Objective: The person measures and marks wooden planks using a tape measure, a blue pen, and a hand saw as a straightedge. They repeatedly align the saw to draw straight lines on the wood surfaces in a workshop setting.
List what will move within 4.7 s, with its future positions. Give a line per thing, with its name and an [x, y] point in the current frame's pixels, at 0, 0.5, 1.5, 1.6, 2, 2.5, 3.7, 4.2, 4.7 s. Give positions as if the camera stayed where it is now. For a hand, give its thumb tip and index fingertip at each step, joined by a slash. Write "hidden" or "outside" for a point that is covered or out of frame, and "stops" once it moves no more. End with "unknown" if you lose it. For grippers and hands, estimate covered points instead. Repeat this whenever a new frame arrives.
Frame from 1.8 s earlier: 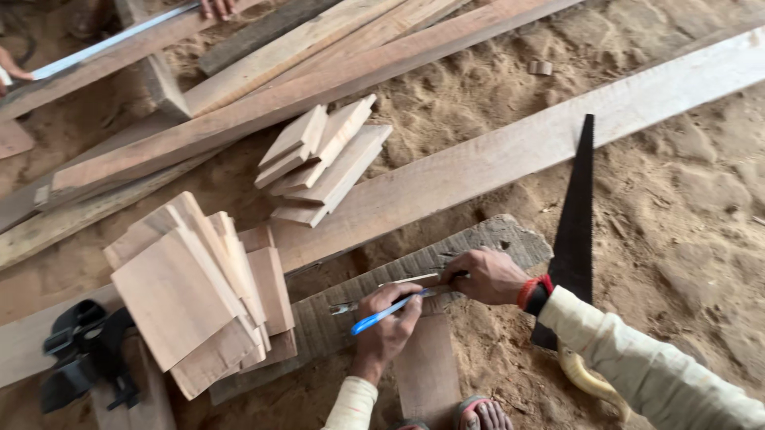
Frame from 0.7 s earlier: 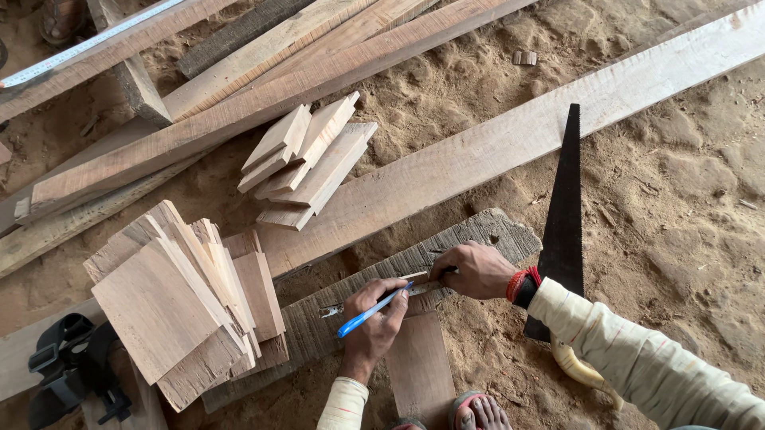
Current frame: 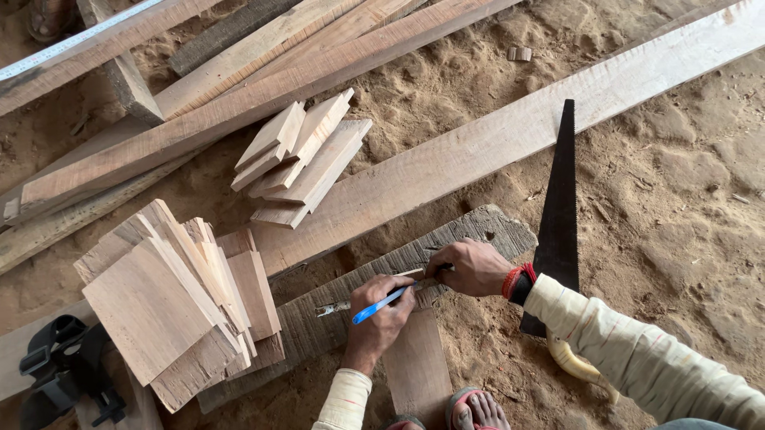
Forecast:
blue pen: [380, 305] [378, 306] [378, 306] [378, 306] [378, 306] [336, 311] [330, 317] [328, 317] [336, 320]
tape measure: [424, 283] [425, 284] [422, 285] [422, 285] [423, 285] [412, 287] [401, 290] stops
left hand: [409, 286]/[408, 281] [409, 287]/[408, 281] [410, 287]/[408, 281] [409, 287]/[407, 281] [410, 287]/[407, 280] [369, 284]/[369, 278] [360, 291]/[358, 283] [358, 292]/[357, 283] [368, 299]/[367, 296]

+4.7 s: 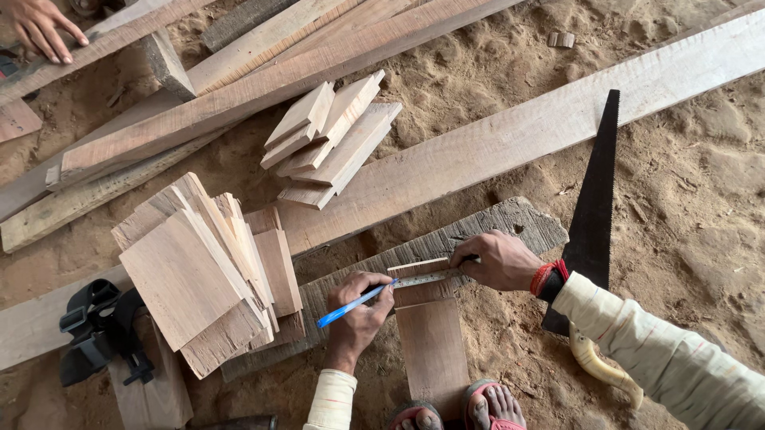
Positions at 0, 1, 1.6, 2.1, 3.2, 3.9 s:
blue pen: [356, 302] [355, 302] [354, 302] [332, 316] [410, 375] [380, 344]
tape measure: [427, 277] [426, 278] [425, 278] [423, 288] [579, 359] hidden
left hand: [389, 284]/[388, 282] [387, 285]/[386, 282] [386, 283]/[386, 280] [365, 288]/[366, 281] [434, 354]/[425, 342] [391, 320]/[373, 298]
right hand: [460, 267]/[453, 265] [459, 266]/[453, 266] [460, 266]/[454, 266] [463, 280]/[458, 270] [573, 335]/[554, 310] [598, 285]/[616, 256]

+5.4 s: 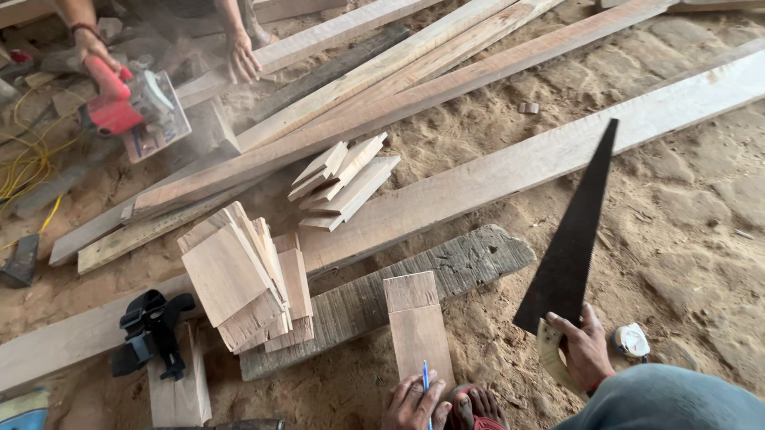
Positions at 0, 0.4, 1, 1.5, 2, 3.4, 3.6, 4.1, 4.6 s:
blue pen: [427, 393] [423, 394] [421, 397] [418, 405] [390, 332] [427, 349] [422, 331] [368, 341] [360, 356]
hand saw with black blade: [571, 248] [553, 248] [445, 214] [437, 224] [439, 224] [437, 225] [437, 226] [436, 225] [411, 227]
left hand: [451, 397]/[443, 377] [447, 398]/[439, 378] [441, 402]/[432, 384] [438, 400]/[432, 383] [404, 309]/[397, 285] [434, 323]/[433, 316] [430, 312]/[428, 306] [378, 321]/[378, 310] [366, 338]/[364, 323]
right hand: [547, 303]/[557, 292] [530, 305]/[547, 286] [442, 267]/[449, 247] [448, 282]/[450, 252] [451, 281]/[451, 254] [450, 284]/[451, 255] [449, 283]/[451, 255] [443, 288]/[452, 267] [418, 288]/[431, 260]

